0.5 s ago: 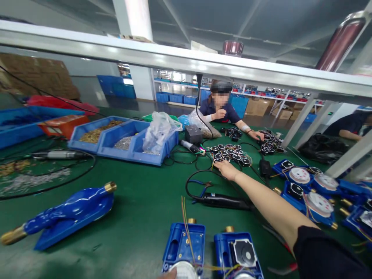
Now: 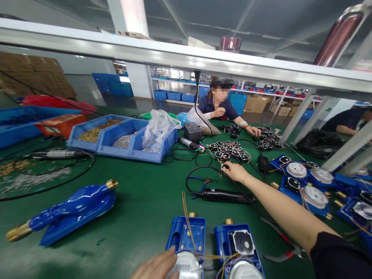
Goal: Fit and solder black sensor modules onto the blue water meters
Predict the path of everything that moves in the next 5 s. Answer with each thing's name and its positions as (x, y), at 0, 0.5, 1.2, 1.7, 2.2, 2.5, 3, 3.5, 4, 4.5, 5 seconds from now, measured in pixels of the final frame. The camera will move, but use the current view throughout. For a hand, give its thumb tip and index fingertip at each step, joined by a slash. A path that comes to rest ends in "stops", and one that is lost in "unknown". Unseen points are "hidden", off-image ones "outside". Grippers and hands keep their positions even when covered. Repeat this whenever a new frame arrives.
blue water meter with white dial: (187, 250) (187, 250) (187, 250) (187, 250) (187, 250) (187, 250) (204, 278) (214, 276) (214, 278) outside outside
black sensor module with wires: (224, 167) (231, 173) (220, 221) (213, 225) (212, 214) (196, 220) (161, 250) (160, 258) (156, 261) stops
right hand: (225, 171)/(226, 167) (230, 175)/(232, 171) (221, 215)/(213, 188) (218, 223)/(212, 199) (217, 221)/(214, 200) (208, 225)/(203, 204) (188, 256)/(176, 232) (192, 260)/(179, 238) (194, 261)/(181, 239) stops

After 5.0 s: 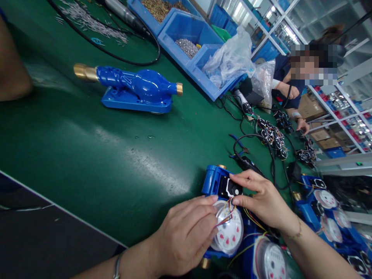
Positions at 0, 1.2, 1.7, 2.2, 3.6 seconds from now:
blue water meter with white dial: (265, 254) (265, 254) (265, 254) (265, 254) (268, 236)
blue water meter with white dial: (224, 215) (223, 213) (227, 212) (227, 213) (223, 185)
black sensor module with wires: (233, 188) (232, 187) (235, 187) (239, 188) (234, 163)
black electric screwdriver: (250, 164) (250, 164) (250, 164) (250, 164) (298, 158)
left hand: (211, 232)/(218, 224) (209, 231)/(218, 223) (213, 228)/(222, 220) (206, 222)/(218, 215) outside
right hand: (233, 202)/(230, 178) (232, 201)/(228, 179) (234, 202)/(229, 180) (236, 186)/(228, 168) (311, 162)/(317, 156)

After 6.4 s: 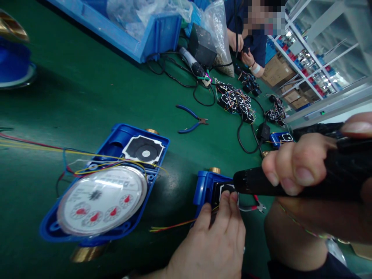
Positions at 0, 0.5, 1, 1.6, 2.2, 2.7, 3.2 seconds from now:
blue water meter with white dial: (210, 200) (211, 198) (224, 211) (227, 218) stops
black sensor module with wires: (227, 191) (229, 192) (248, 194) (253, 196) (254, 198) stops
left hand: (244, 246)/(241, 211) (242, 247)/(241, 210) (238, 246)/(234, 205) (236, 243)/(236, 203) (235, 240)/(235, 203) (238, 240)/(237, 203) (233, 239)/(235, 203)

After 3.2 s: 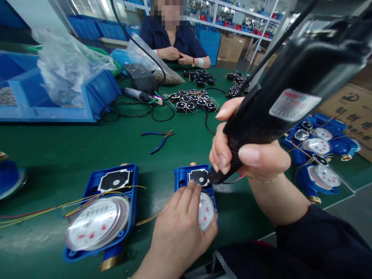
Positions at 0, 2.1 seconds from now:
black electric screwdriver: (279, 105) (254, 89)
right hand: (249, 155)/(229, 117) (253, 97)/(248, 102)

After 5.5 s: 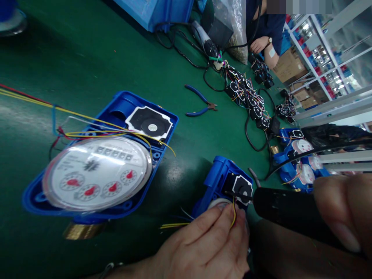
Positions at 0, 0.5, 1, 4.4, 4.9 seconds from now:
blue water meter with white dial: (221, 194) (228, 194) (231, 207) hidden hidden
black electric screwdriver: hidden hidden outside hidden (281, 140)
blue water meter with white dial: (324, 246) (324, 246) (324, 246) (340, 222) (346, 229)
left hand: (243, 259)/(252, 240) (244, 263)/(253, 239) (226, 243)/(244, 232) unknown

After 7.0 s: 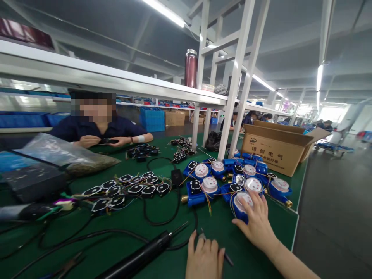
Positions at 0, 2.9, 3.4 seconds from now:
blue water meter with white dial: (241, 201) hidden (221, 268)

